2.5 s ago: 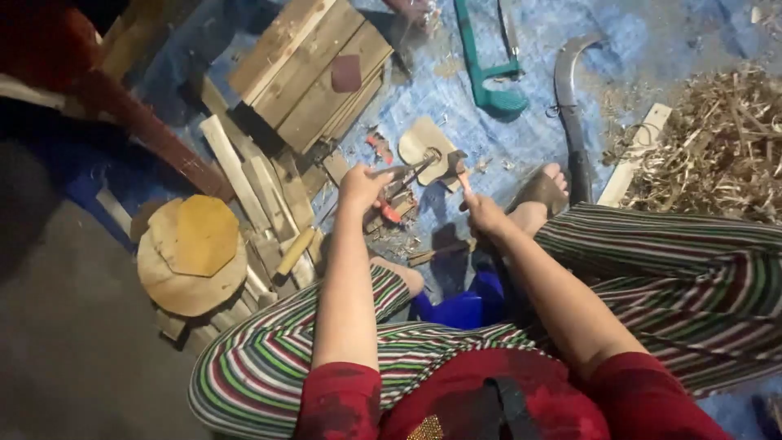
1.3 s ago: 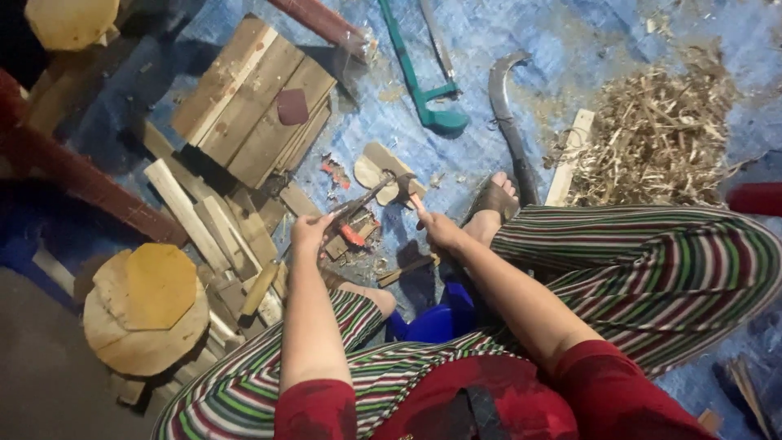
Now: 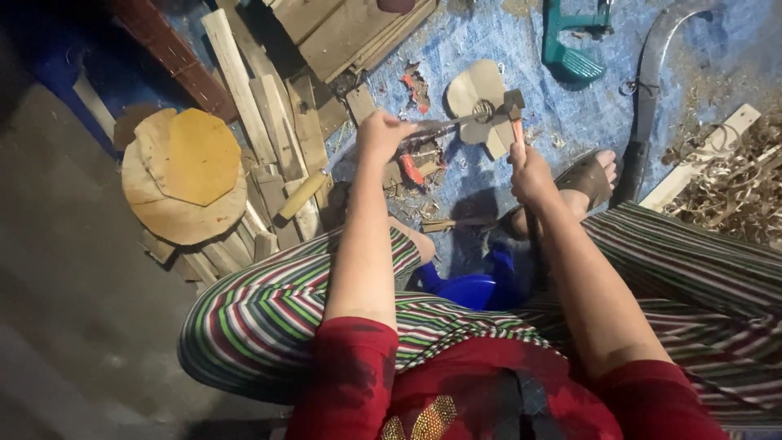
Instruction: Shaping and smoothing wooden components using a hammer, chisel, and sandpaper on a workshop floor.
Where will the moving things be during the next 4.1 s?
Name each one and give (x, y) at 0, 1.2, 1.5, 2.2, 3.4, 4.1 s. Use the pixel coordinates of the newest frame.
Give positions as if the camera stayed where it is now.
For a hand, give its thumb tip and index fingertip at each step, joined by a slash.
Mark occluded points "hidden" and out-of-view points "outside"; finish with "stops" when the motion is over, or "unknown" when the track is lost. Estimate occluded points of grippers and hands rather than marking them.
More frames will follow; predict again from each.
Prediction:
claw hammer with orange and black handle: (520, 153) (525, 152) (524, 152) (520, 154) (510, 123) (508, 172)
dark-handled chisel: (422, 128) (443, 105) (465, 97) (471, 94) (457, 92) (462, 58)
left hand: (419, 128)/(398, 125) (434, 101)/(424, 84) (463, 92)/(466, 74) (470, 98)/(473, 79) (477, 100)/(476, 87) (479, 80)/(474, 86)
right hand: (518, 143)/(509, 160) (522, 138)/(510, 158) (523, 137)/(510, 159) (517, 140)/(506, 160) (507, 120)/(490, 126) (492, 159)/(485, 136)

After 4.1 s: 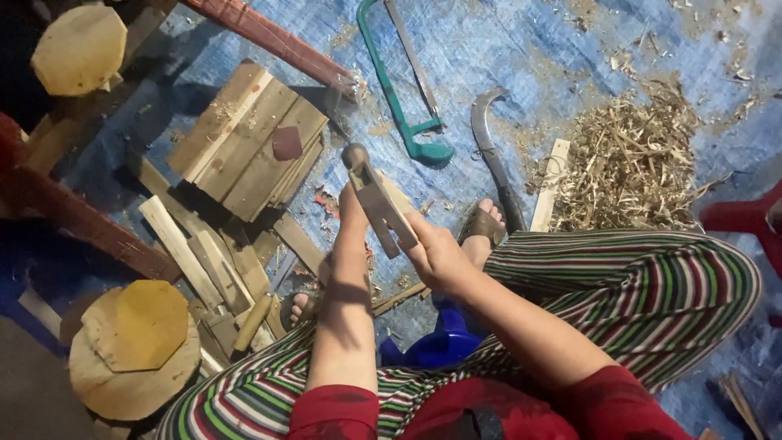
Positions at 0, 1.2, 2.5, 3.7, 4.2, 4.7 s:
claw hammer with orange and black handle: (415, 242) (414, 222) (451, 226) (424, 224) (420, 225) (402, 234)
dark-handled chisel: (356, 164) (375, 183) (364, 179) (340, 205) (347, 208) (355, 195)
left hand: (375, 176)/(374, 180) (378, 188)/(380, 172) (375, 185)/(366, 185) (346, 206)/(342, 198) (363, 208)/(352, 212) (372, 200)/(366, 198)
right hand: (399, 237)/(388, 220) (408, 221)/(401, 232) (446, 226)/(436, 235) (419, 220)/(420, 235) (413, 214)/(411, 234) (393, 234)/(388, 241)

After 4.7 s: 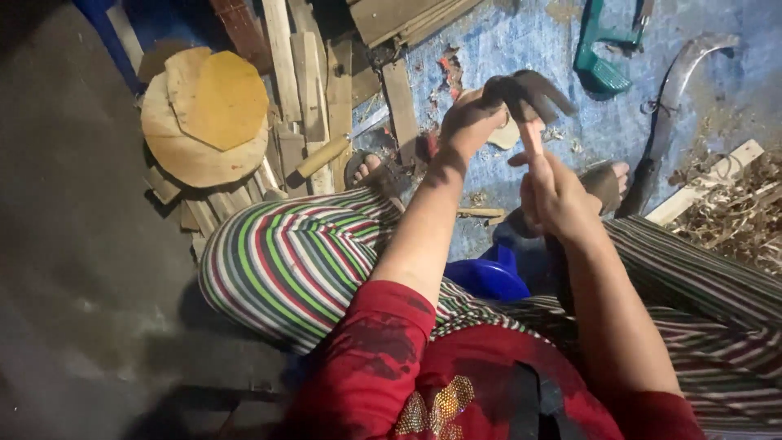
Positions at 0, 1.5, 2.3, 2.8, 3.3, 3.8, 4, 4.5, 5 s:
dark-handled chisel: (492, 98) (446, 96) (451, 105) (446, 121) (416, 94) (427, 110) stops
guitar-shaped wooden cutout: (501, 130) (501, 130) (501, 130) (501, 130) (501, 130) (513, 111) (514, 111) (511, 110) (507, 114)
left hand: (509, 113)/(499, 108) (458, 104)/(456, 98) (473, 102)/(463, 101) (456, 119)/(454, 114) (432, 98)/(416, 97) (500, 145)/(501, 114) (498, 139)/(503, 115) (493, 137)/(506, 118) (493, 140)/(496, 120)
right hand: (534, 159)/(512, 164) (543, 153)/(523, 174) (546, 156)/(528, 178) (542, 157)/(525, 177) stops

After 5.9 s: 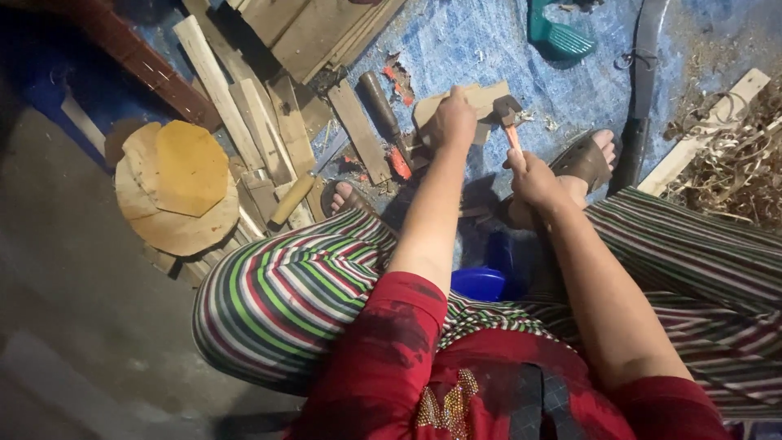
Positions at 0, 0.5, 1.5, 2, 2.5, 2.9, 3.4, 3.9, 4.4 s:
dark-handled chisel: (386, 120) (386, 120) (386, 120) (387, 115) (382, 109) (416, 66) (446, 85) (460, 94) (463, 97)
left hand: (466, 103)/(462, 102) (480, 121)/(477, 111) (460, 103)/(460, 111) (432, 98)/(418, 96) (400, 109)/(386, 112) (436, 63)/(427, 43) (459, 90)/(461, 77) (475, 102)/(478, 89) (479, 104)/(480, 88)

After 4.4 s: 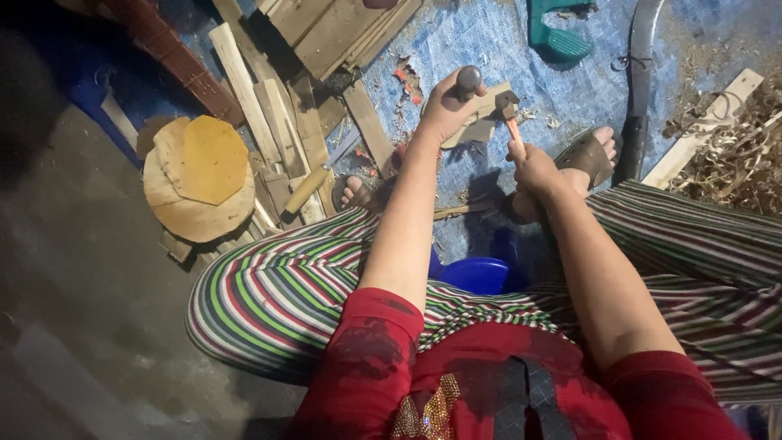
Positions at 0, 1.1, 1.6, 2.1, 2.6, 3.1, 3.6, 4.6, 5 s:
claw hammer with orange and black handle: (519, 148) (518, 128) (515, 152) (526, 162) (573, 142) (547, 160) (568, 181) (526, 162) (541, 149)
dark-handled chisel: (467, 89) (470, 106) (469, 101) (487, 100) (492, 88) (484, 83) (480, 91) (480, 105) (455, 79)
left hand: (481, 99)/(483, 83) (486, 120)/(481, 99) (482, 111)/(491, 89) (496, 113)/(499, 85) (495, 107)/(502, 76) (488, 101)/(499, 77) (485, 101)/(498, 75) (467, 105)/(503, 74) (471, 74)/(461, 64)
right hand: (513, 143)/(511, 162) (515, 131)/(507, 145) (508, 157)/(503, 147) (518, 179)/(509, 170) (556, 154)/(529, 149) (537, 178)/(514, 168) (545, 178)/(523, 148) (517, 158)/(502, 147) (539, 142)/(529, 158)

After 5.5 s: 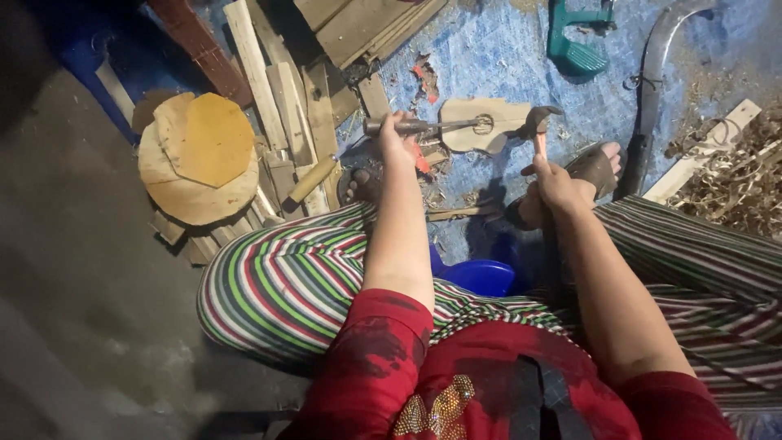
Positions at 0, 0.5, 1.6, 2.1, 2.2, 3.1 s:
claw hammer with orange and black handle: (542, 165) (543, 166) (597, 142) (551, 173) (573, 186) (545, 179)
dark-handled chisel: (423, 127) (469, 90) (490, 100) (497, 105) (497, 105) (430, 117)
left hand: (395, 113)/(395, 109) (471, 94)/(472, 54) (498, 118)/(507, 84) (505, 121)/(510, 93) (505, 117)/(509, 83) (421, 107)/(414, 104)
right hand: (540, 155)/(524, 173) (539, 156)/(524, 174) (588, 142)/(555, 143) (553, 170)/(518, 176) (566, 179)/(531, 170) (538, 150)/(527, 175)

